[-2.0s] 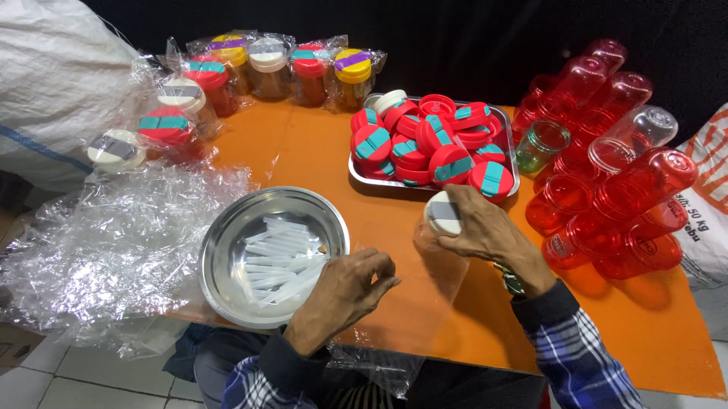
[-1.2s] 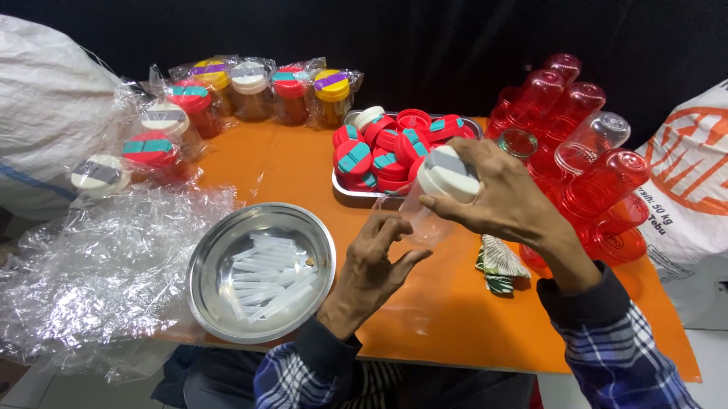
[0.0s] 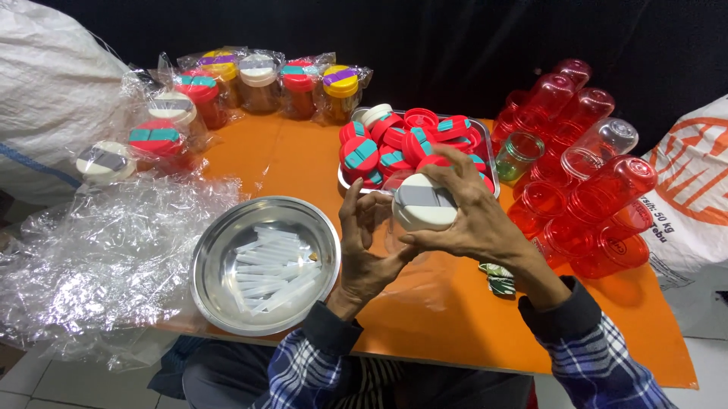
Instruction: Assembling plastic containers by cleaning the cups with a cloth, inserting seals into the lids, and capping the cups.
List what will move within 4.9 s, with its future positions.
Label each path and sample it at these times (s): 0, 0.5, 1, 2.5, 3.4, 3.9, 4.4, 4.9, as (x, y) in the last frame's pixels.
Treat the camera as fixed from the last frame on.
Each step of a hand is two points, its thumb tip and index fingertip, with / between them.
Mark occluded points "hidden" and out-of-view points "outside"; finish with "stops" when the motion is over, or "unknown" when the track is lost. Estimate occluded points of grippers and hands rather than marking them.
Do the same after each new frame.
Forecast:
clear cup with white and grey lid: (421, 214) (433, 209) (406, 223) (399, 239) (414, 247) (416, 254) (388, 238) (394, 246)
clear plastic bag: (407, 259) (417, 241) (400, 234) (407, 244) (404, 232) (402, 232) (396, 236) (405, 236)
left hand: (426, 238)/(356, 176) (426, 272)/(385, 188) (425, 255)/(381, 187) (396, 234)/(378, 219) (377, 199)/(376, 181) (378, 198)/(378, 188) (368, 196)/(365, 192) (370, 218)/(372, 216)
right hand: (401, 243)/(414, 172) (421, 226)/(432, 171) (392, 253)/(401, 179) (450, 215)/(442, 211) (444, 184)/(432, 180) (415, 248)/(414, 229) (405, 247)/(407, 236) (396, 242)/(388, 231)

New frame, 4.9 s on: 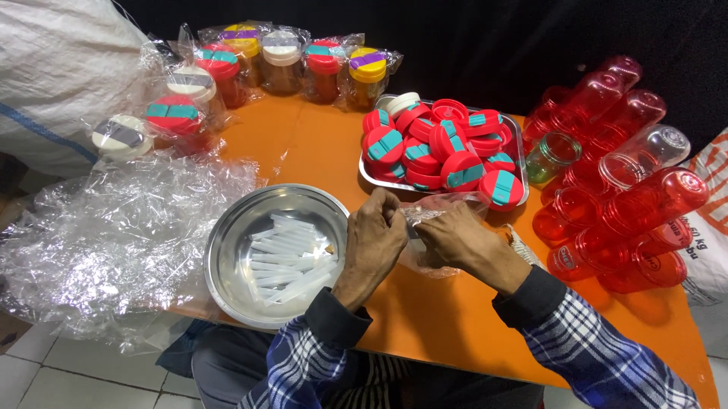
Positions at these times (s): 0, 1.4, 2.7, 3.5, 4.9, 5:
clear cup with white and grey lid: (416, 242) (420, 233) (436, 241) stops
clear plastic bag: (430, 233) (434, 226) (444, 232) (450, 234) (441, 234) (441, 234)
left hand: (397, 212)/(398, 210) (422, 270)/(404, 204) (399, 204)/(393, 210) (403, 216)/(403, 211) (438, 241)/(432, 208) (437, 236)/(431, 206)
right hand: (418, 238)/(410, 226) (429, 245)/(431, 218) (517, 214)/(509, 211) (535, 218)/(521, 201) (451, 246)/(474, 195) (455, 242)/(472, 198)

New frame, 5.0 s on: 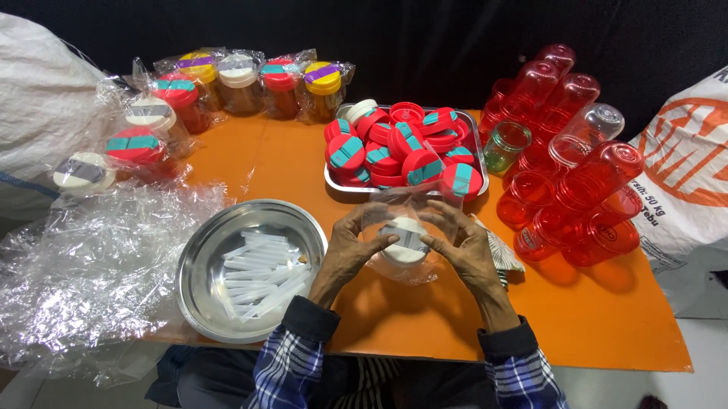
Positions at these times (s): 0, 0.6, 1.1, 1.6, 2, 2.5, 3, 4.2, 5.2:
clear plastic bag: (405, 235) (402, 242) (402, 249) (406, 252) (406, 251) (409, 253) (407, 253) (403, 254) (397, 249)
left hand: (400, 237)/(391, 209) (393, 233)/(391, 220) (385, 234)/(393, 231) (401, 254)/(386, 239) (401, 266)/(387, 223) (398, 267)/(387, 222) (396, 274)/(386, 215) (372, 259)/(371, 255) (373, 259)/(371, 254)
right hand: (419, 241)/(430, 197) (423, 232)/(424, 222) (433, 242)/(431, 251) (432, 243)/(429, 255) (443, 246)/(448, 205) (428, 268)/(428, 270) (422, 272)/(423, 268) (425, 272)/(424, 272) (385, 271)/(412, 205)

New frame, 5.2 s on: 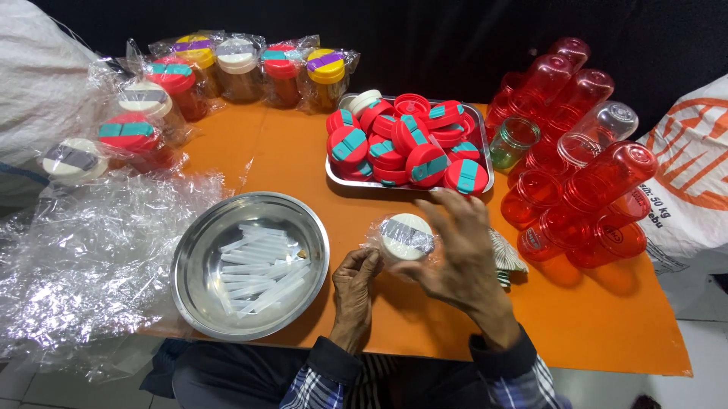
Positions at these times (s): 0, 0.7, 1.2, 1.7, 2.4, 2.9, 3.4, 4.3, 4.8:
clear cup with white and grey lid: (406, 242) (404, 240) (406, 234) (408, 235) (401, 237) (396, 239) (390, 243) (246, 113) (242, 101)
clear plastic bag: (402, 247) (398, 238) (402, 232) (406, 233) (393, 242) (394, 243) (385, 248) (239, 121) (238, 105)
left hand: (377, 256)/(375, 251) (373, 253)/(372, 247) (399, 278)/(368, 251) (421, 231)/(394, 213) (414, 264)/(401, 211) (405, 259)/(393, 216) (392, 245)/(383, 211) (194, 117)/(206, 129) (253, 144)/(230, 130)
right hand: (392, 271)/(421, 204) (383, 260)/(411, 210) (380, 245)/(425, 209) (379, 281)/(433, 230) (395, 274)/(398, 195) (399, 268)/(406, 210) (391, 270)/(403, 212) (240, 134)/(248, 83) (232, 118)/(250, 76)

